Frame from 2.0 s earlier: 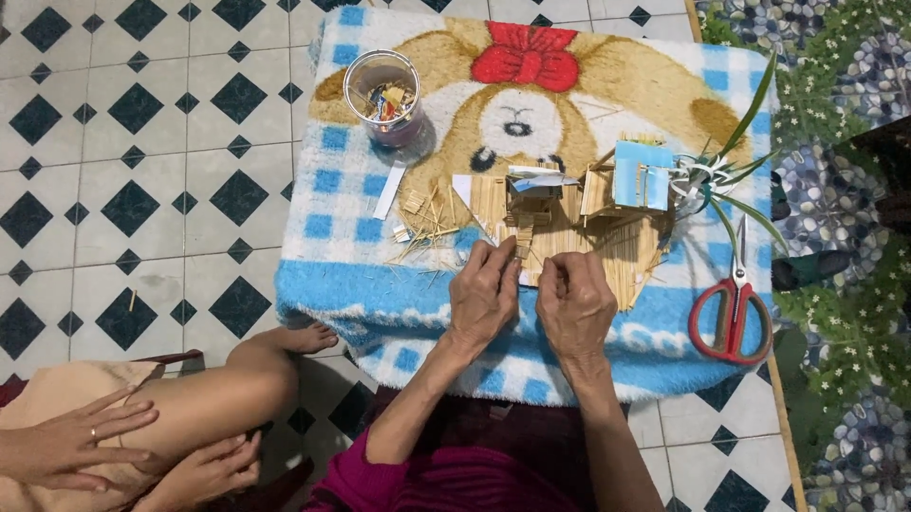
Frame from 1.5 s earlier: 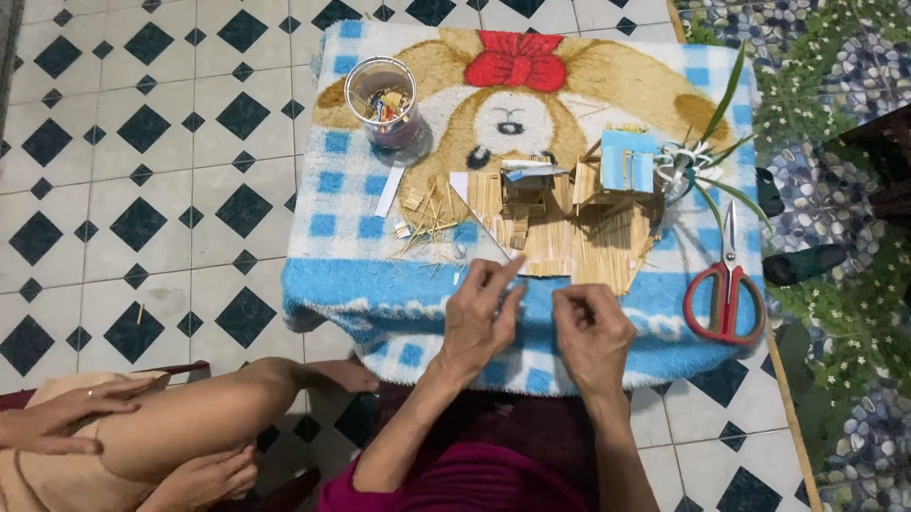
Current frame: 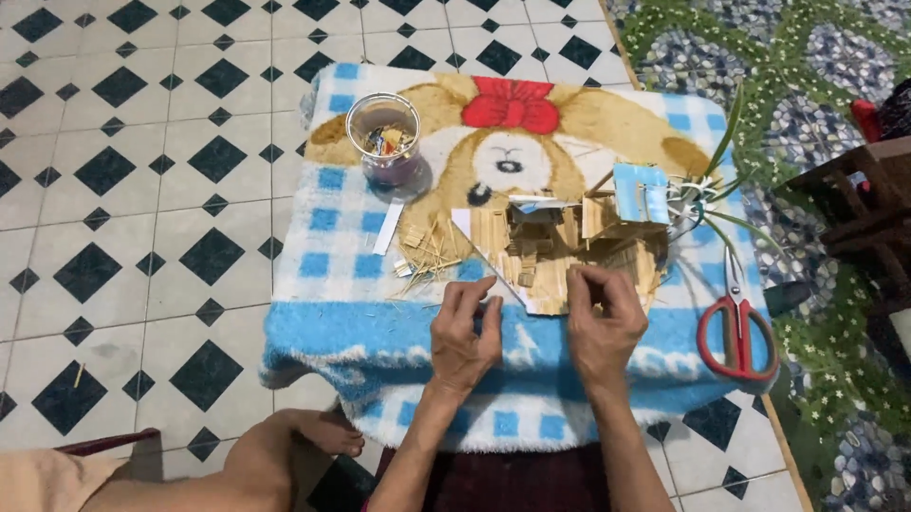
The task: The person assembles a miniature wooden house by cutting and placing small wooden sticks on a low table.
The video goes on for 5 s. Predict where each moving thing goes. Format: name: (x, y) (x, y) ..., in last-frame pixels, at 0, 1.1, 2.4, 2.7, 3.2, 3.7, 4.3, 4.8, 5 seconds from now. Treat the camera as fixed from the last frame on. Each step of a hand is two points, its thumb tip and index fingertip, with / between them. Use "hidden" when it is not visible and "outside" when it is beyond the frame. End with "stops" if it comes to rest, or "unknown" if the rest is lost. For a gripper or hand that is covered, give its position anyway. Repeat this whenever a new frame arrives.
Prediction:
thin wooden stick: (567, 266) (542, 248) (563, 259) (564, 258) (554, 256) (556, 256) (563, 261) (550, 301) (544, 319)
left hand: (497, 295)/(497, 277) (493, 293)/(489, 275) (517, 287)/(508, 259) (530, 279)/(517, 258) (536, 277)/(520, 254) (536, 275)/(523, 257) (531, 279)/(521, 258) (523, 293)/(513, 266) (537, 325)/(541, 287)
right hand: (575, 268)/(574, 270) (557, 250)/(557, 252) (578, 264)/(577, 264) (578, 261)/(577, 264) (568, 259)/(567, 262) (568, 259)/(568, 261) (581, 262)/(578, 263) (575, 274)/(573, 279) (554, 327)/(555, 322)

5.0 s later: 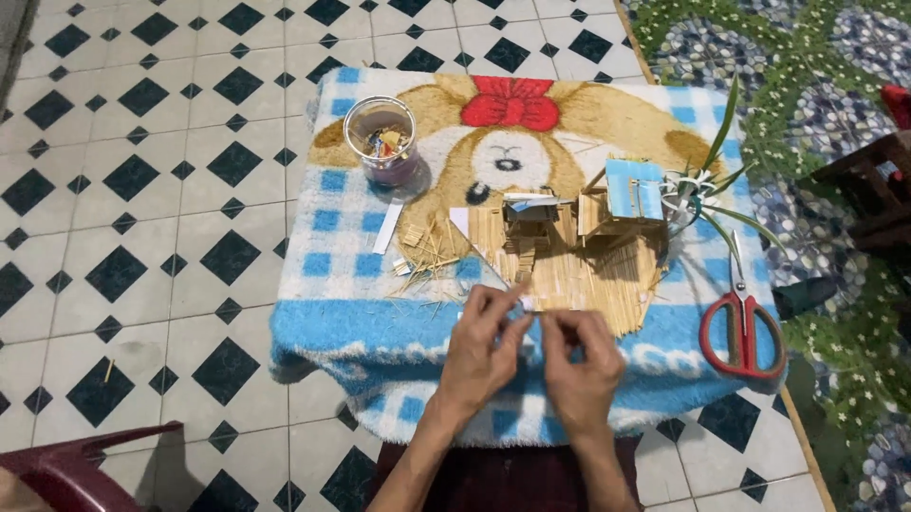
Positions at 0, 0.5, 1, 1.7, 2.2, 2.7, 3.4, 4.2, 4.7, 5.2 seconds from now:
thin wooden stick: (535, 314) (517, 405) (494, 450) hidden hidden hidden hidden (560, 375) (555, 349) hidden
left hand: (527, 321)/(531, 283) (494, 417)/(507, 412) (475, 455)/(489, 451) (451, 298)/(415, 264) (412, 282)/(413, 281) (409, 279)/(414, 277) (413, 282)/(412, 276) (522, 364)/(517, 353) (447, 305)/(452, 291) (373, 278)/(388, 256)
right hand: (545, 323)/(546, 318) (521, 417)/(521, 412) (504, 456)/(504, 457) (483, 459)/(483, 464) (473, 412)/(474, 412) (473, 419)/(474, 420) (485, 438)/(484, 442) (564, 402)/(559, 405) (561, 367)/(563, 363) (517, 328)/(521, 321)

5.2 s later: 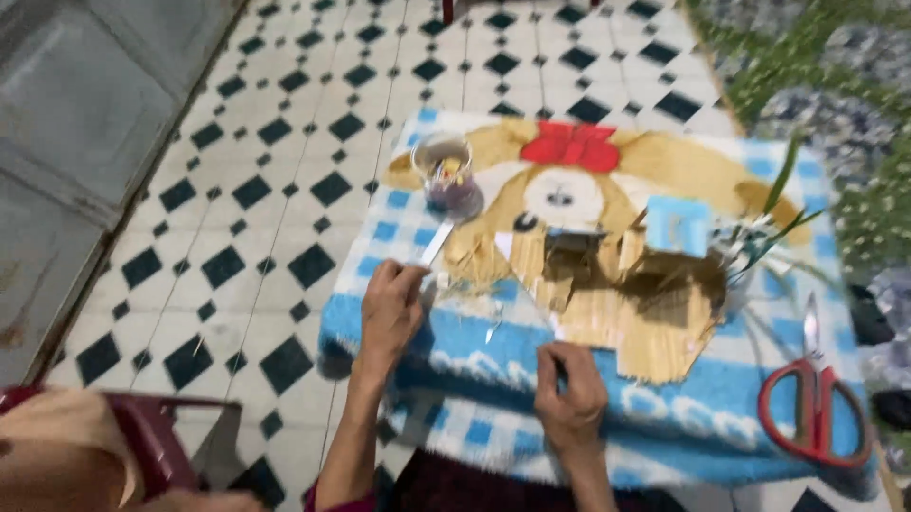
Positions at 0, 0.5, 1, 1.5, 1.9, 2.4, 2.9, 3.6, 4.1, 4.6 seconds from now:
white paper strip: (437, 242) (437, 242) (437, 242) (437, 242) (437, 242) (437, 242) (437, 242) (445, 243) (415, 231) hidden
left hand: (413, 291)/(430, 272) (447, 292)/(440, 281) (447, 274)/(446, 274) (490, 307)/(499, 308) (490, 301)/(493, 301) (446, 215)/(447, 206) (454, 143)/(450, 147) (432, 260)/(434, 254) (401, 250)/(404, 233) (454, 257)/(452, 256)

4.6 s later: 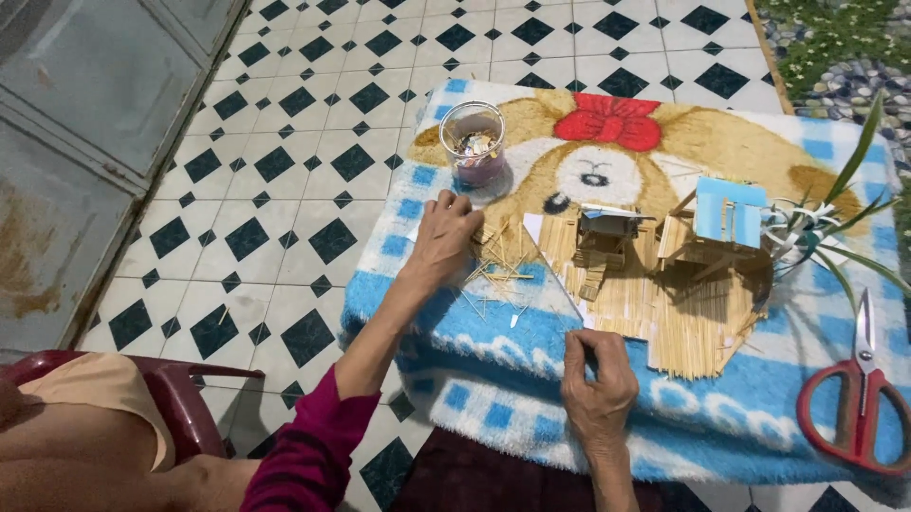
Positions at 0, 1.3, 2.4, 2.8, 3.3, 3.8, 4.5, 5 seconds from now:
left hand: (476, 233)/(474, 231) (474, 268)/(475, 263) (494, 159)/(492, 130) (453, 134)/(468, 95) (530, 327)/(526, 306) (511, 306)/(516, 313) (480, 291)/(486, 301) (483, 289)/(480, 305)

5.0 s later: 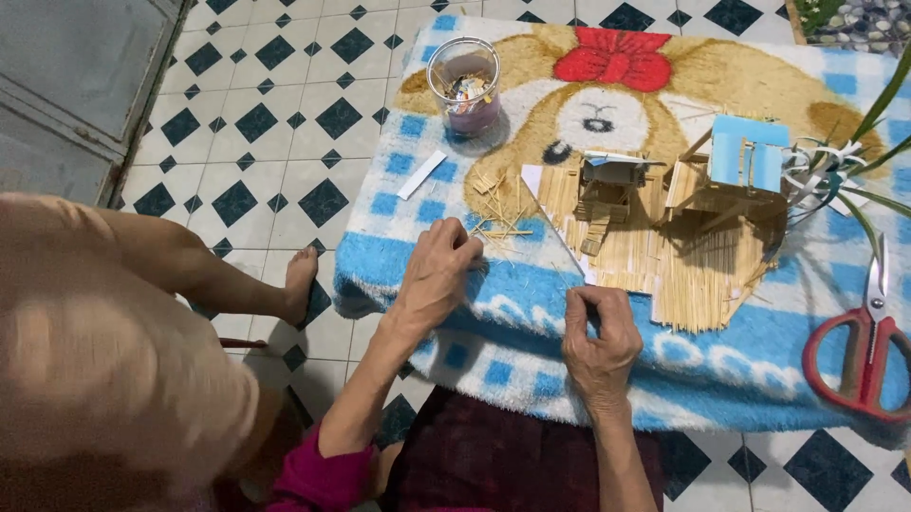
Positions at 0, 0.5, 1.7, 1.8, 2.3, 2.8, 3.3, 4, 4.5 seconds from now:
left hand: (477, 247)/(474, 264) (484, 236)/(482, 243) (540, 288)/(535, 274) (539, 290)/(531, 289) (459, 232)/(456, 226) (445, 217)/(454, 179) (488, 223)/(486, 214) (507, 182)/(501, 164) (479, 174)/(472, 144)
right hand: (574, 288)/(574, 297) (575, 286)/(572, 296) (574, 284)/(574, 295) (573, 286)/(572, 297) (562, 288)/(563, 285) (562, 280)/(563, 278) (569, 278)/(574, 275) (596, 283)/(601, 278) (586, 280)/(589, 278)

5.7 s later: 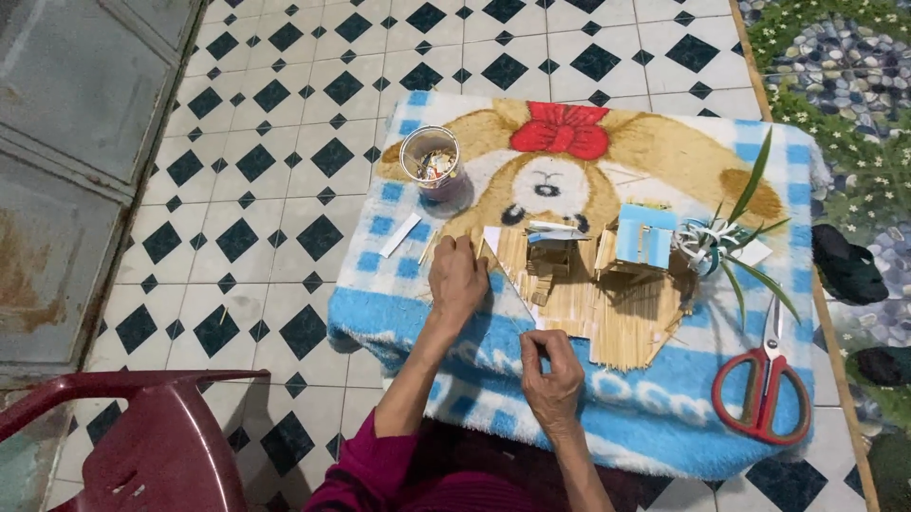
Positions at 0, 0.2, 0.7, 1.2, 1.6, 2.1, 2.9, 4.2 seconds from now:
bunch of wooden stick offcuts: (474, 249) (475, 247) (469, 244) (464, 242) (430, 187) (434, 168) stops
left hand: (480, 262)/(470, 249) (480, 265)/(470, 251) (471, 258)/(468, 247) (465, 257)/(457, 246) (438, 205)/(440, 202) (418, 161)/(420, 152) (446, 292)/(438, 281) (409, 158)/(410, 146)

